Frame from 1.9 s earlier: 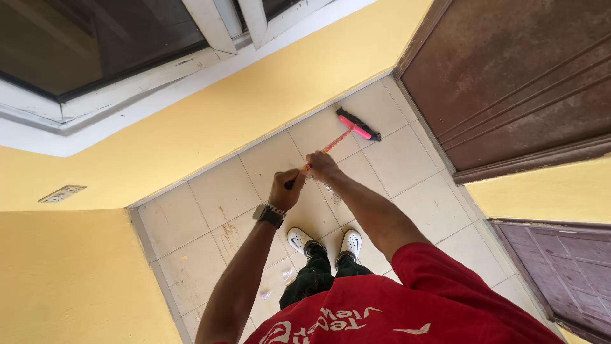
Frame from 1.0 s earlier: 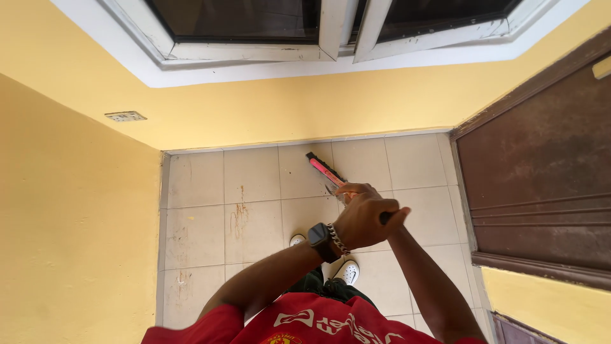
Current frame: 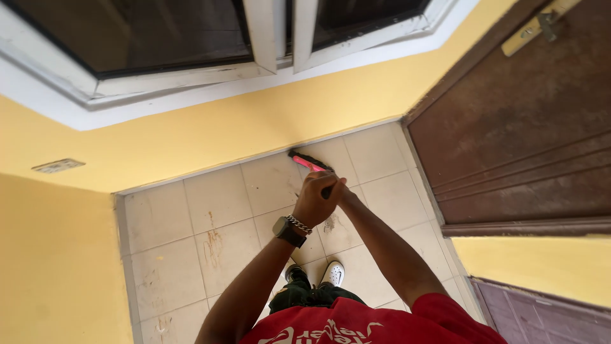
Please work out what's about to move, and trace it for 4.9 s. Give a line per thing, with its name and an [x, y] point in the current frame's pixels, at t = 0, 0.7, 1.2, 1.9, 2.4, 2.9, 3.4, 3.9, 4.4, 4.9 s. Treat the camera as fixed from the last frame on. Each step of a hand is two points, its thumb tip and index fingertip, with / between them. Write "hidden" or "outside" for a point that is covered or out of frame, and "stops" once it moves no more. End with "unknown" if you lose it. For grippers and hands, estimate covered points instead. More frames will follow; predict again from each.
pink broom with black bristles and patterned handle: [312, 164] [319, 168] [313, 169] [300, 187] [285, 170] [278, 201] [286, 169] [300, 194] [335, 227] [341, 209]
left hand: [343, 182]/[338, 188] [386, 166]/[363, 182] [363, 166]/[350, 184] [366, 202]/[352, 218] [350, 196]/[340, 206] [380, 247]/[365, 255] [358, 216]/[351, 215] [399, 265]/[384, 269] [459, 280]/[439, 283] [420, 268]/[409, 272]
right hand: [351, 180]/[346, 181] [341, 174]/[336, 179] [327, 178]/[327, 186] [322, 201]/[315, 201] [307, 195]/[304, 193] [315, 235]/[311, 226] [315, 204]/[313, 199] [343, 246]/[334, 239] [369, 249]/[367, 248] [363, 252]/[359, 246]

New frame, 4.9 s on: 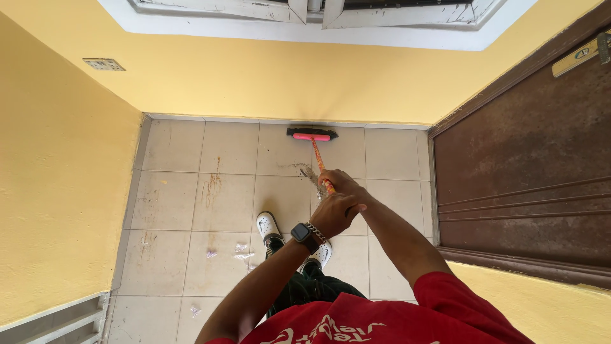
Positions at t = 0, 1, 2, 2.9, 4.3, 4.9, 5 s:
pink broom with black bristles and patterned handle: [312, 137] [411, 180] [329, 153] [351, 173] [399, 163] [350, 143] [351, 138]
left hand: [364, 207]/[354, 210] [414, 182]/[397, 188] [291, 103]/[279, 123] [328, 123]/[308, 134] [330, 148]/[322, 162] [289, 168]/[286, 191] [309, 173]/[309, 191]
right hand: [323, 191]/[321, 183] [382, 179]/[383, 186] [287, 145]/[291, 150] [320, 162]/[320, 163] [336, 168]/[332, 169] [294, 181]/[292, 183] [303, 182]/[300, 181]

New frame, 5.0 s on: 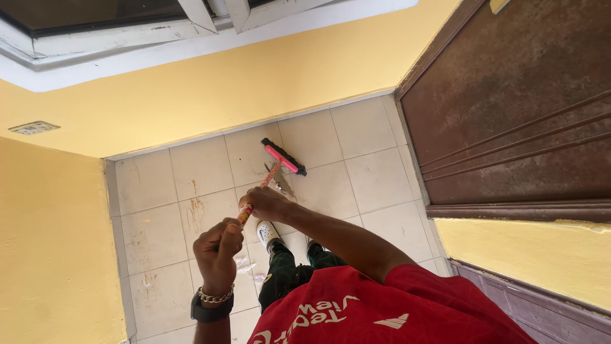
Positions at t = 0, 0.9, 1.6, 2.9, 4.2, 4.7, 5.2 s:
pink broom with black bristles and patterned handle: [282, 160] [403, 153] [303, 149] [214, 208] [189, 222] [276, 218] [289, 250]
left hand: [232, 225]/[239, 242] [317, 149]/[311, 168] [220, 218]/[227, 242] [125, 306]/[138, 329] [45, 272]/[47, 303] [168, 241]/[164, 264] [169, 238]/[158, 259]
right hand: [252, 212]/[250, 212] [333, 165]/[332, 167] [257, 207]/[250, 209] [188, 273]/[190, 274] [145, 250]/[145, 250] [226, 227]/[228, 224] [225, 241]/[227, 235]

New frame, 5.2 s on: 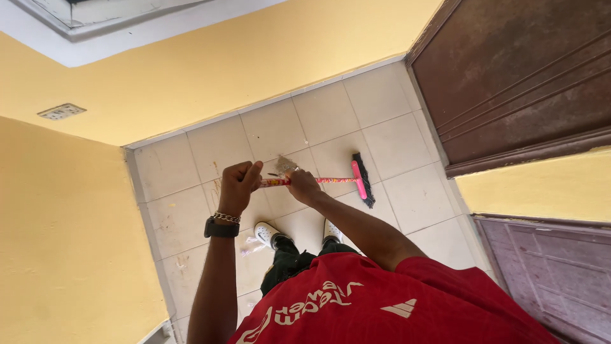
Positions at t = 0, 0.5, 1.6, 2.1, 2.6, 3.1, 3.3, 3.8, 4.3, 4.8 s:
pink broom with black bristles and patterned handle: [360, 180] [241, 168] [253, 157] [335, 107] [440, 109] [365, 92] [330, 98] [303, 103] [276, 114] [218, 179]
left hand: [258, 167]/[249, 187] [119, 177]/[118, 206] [130, 163]/[128, 189] [248, 126]/[248, 147] [351, 96]/[343, 112] [243, 136]/[248, 154] [215, 169]/[225, 190] [274, 176]/[275, 188] [260, 156]/[263, 168] [177, 242]/[186, 256]
right hand: [286, 187]/[287, 182] [186, 190]/[185, 185] [199, 180]/[196, 179] [279, 142]/[278, 138] [367, 127]/[365, 128] [284, 147]/[282, 148] [260, 170]/[259, 171] [282, 164]/[278, 168] [266, 160]/[261, 161] [204, 231]/[199, 233]

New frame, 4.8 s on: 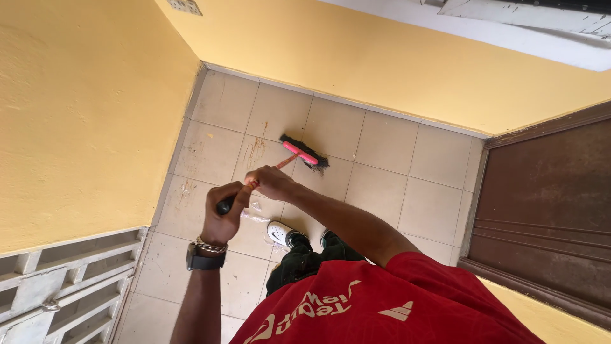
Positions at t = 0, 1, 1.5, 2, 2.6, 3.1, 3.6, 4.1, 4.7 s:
pink broom with black bristles and patterned handle: [301, 154] [290, 168] [271, 145] [387, 186] [345, 202] [255, 215] [292, 230] [228, 241] [293, 243]
left hand: [246, 188]/[244, 204] [213, 201]/[213, 198] [233, 203]/[229, 212] [346, 217]/[339, 215] [263, 259]/[269, 260] [208, 316]/[205, 322] [217, 282]/[212, 295] [136, 326]/[143, 340] [310, 208]/[286, 220]
right hand: [254, 186]/[249, 186] [235, 193]/[233, 189] [238, 186]/[239, 186] [337, 202]/[332, 188] [283, 229]/[273, 228] [228, 253]/[217, 252] [254, 245]/[246, 244] [192, 271]/[181, 273] [268, 186]/[272, 175]

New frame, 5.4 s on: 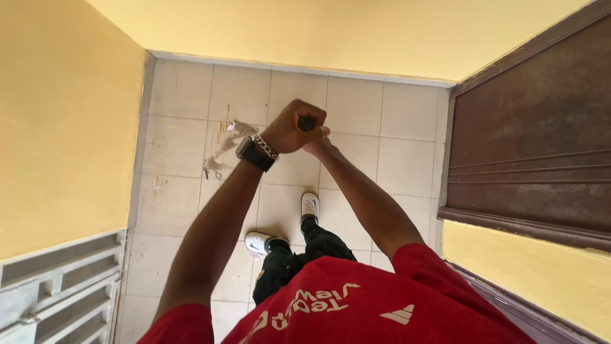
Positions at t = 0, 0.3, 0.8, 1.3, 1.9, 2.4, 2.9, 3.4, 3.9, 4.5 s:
pink broom with black bristles and patterned handle: [305, 123] [306, 104] [375, 109] [321, 116] [203, 131] [212, 122] [90, 208] [151, 124] [166, 132] [145, 122]
left hand: [328, 130]/[304, 130] [342, 98]/[316, 111] [327, 111]/[320, 128] [210, 155]/[208, 175] [104, 197]/[114, 220] [85, 180]/[97, 208] outside [40, 181]/[59, 205] [54, 196]/[72, 218] [54, 176]/[80, 193]
right hand: [296, 128]/[299, 126] [293, 110]/[300, 112] [334, 126]/[336, 122] [267, 154]/[263, 158] [189, 183]/[184, 183] [191, 170]/[185, 172] [112, 242]/[104, 244] [158, 163]/[157, 164] [161, 178]/[160, 180] [159, 177]/[152, 178]

